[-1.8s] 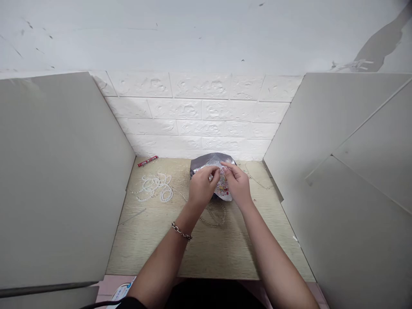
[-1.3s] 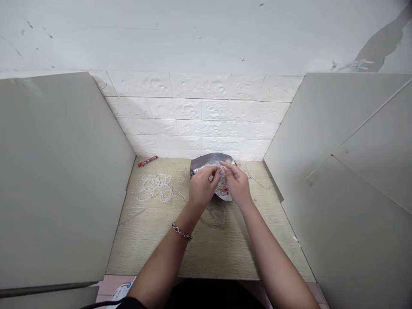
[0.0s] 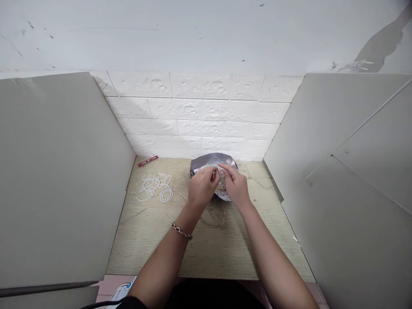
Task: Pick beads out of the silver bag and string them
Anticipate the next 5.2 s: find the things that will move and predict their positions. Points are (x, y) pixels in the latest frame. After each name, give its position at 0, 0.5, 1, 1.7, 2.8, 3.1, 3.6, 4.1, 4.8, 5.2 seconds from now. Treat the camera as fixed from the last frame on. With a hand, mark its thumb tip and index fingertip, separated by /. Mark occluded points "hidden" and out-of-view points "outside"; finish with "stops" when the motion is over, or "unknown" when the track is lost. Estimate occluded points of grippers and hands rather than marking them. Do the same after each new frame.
left hand: (217, 173)/(218, 173) (216, 172)/(216, 171) (217, 173)/(217, 172) (217, 174)/(217, 174) (219, 170)/(222, 171) (218, 170)/(220, 174) (218, 169)/(221, 174) (220, 171)/(222, 174) (223, 172)/(223, 179) (232, 186)/(235, 185)
right hand: (225, 172)/(218, 165) (225, 172)/(218, 165) (225, 172)/(218, 165) (224, 172)/(217, 166) (223, 172)/(220, 172) (222, 174)/(219, 174) (223, 174)/(218, 171) (222, 175)/(219, 174) (237, 164)/(231, 165) (243, 164)/(229, 160)

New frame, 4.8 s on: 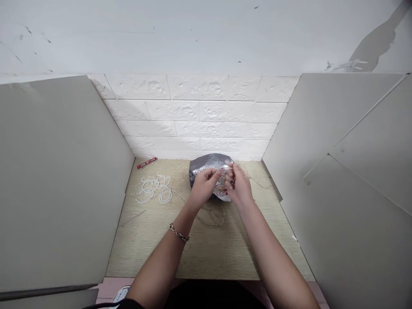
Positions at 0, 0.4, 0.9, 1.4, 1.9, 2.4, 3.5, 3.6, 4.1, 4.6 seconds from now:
left hand: (221, 172)/(221, 179) (231, 186)/(233, 186) (230, 183)/(232, 183) (217, 169)/(216, 176) (209, 166)/(219, 171) (215, 167)/(215, 167) (216, 169)/(216, 178) (215, 167)/(216, 176) (216, 169)/(217, 169) (219, 172)/(220, 173)
right hand: (234, 164)/(229, 165) (241, 165)/(227, 160) (238, 162)/(225, 162) (221, 172)/(216, 168) (224, 169)/(222, 167) (227, 168)/(226, 165) (228, 167)/(228, 165) (227, 168)/(226, 166) (225, 169)/(224, 168) (223, 170)/(223, 168)

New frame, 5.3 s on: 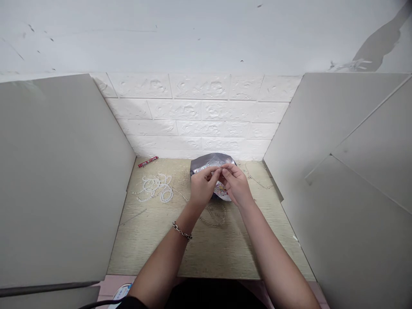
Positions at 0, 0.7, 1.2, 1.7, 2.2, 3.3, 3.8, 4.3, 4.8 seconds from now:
clear bead strand on thread: (215, 215) (213, 213) (211, 211) (212, 210) (207, 206) (214, 207) (214, 199) (209, 206) (208, 208)
left hand: (221, 172)/(223, 170) (219, 170)/(219, 177) (218, 172)/(226, 177) (223, 178)/(227, 184) (206, 170)/(224, 176) (227, 172)/(232, 179) (230, 151)/(233, 158) (217, 150)/(218, 156) (215, 151)/(216, 158)
right hand: (223, 170)/(224, 168) (223, 172)/(218, 174) (226, 158)/(221, 161) (271, 62)/(258, 63) (254, 89)/(242, 109) unknown

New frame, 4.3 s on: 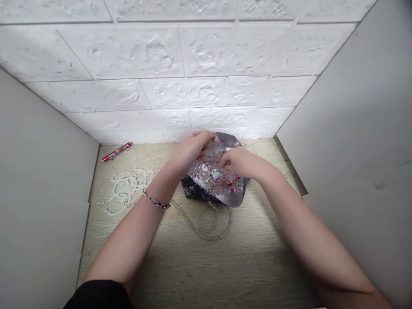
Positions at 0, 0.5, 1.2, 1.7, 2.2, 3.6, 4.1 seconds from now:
left hand: (215, 134)/(217, 144) (212, 135)/(213, 147) (210, 134)/(212, 145) (219, 148)/(222, 156) (217, 150)/(214, 158) (223, 149)/(226, 158) (222, 149)/(226, 157)
right hand: (229, 168)/(223, 173) (225, 174)/(223, 178) (223, 144)/(222, 148) (223, 146)/(221, 144) (225, 144)/(224, 141) (226, 141)/(227, 139) (227, 141)/(228, 138)

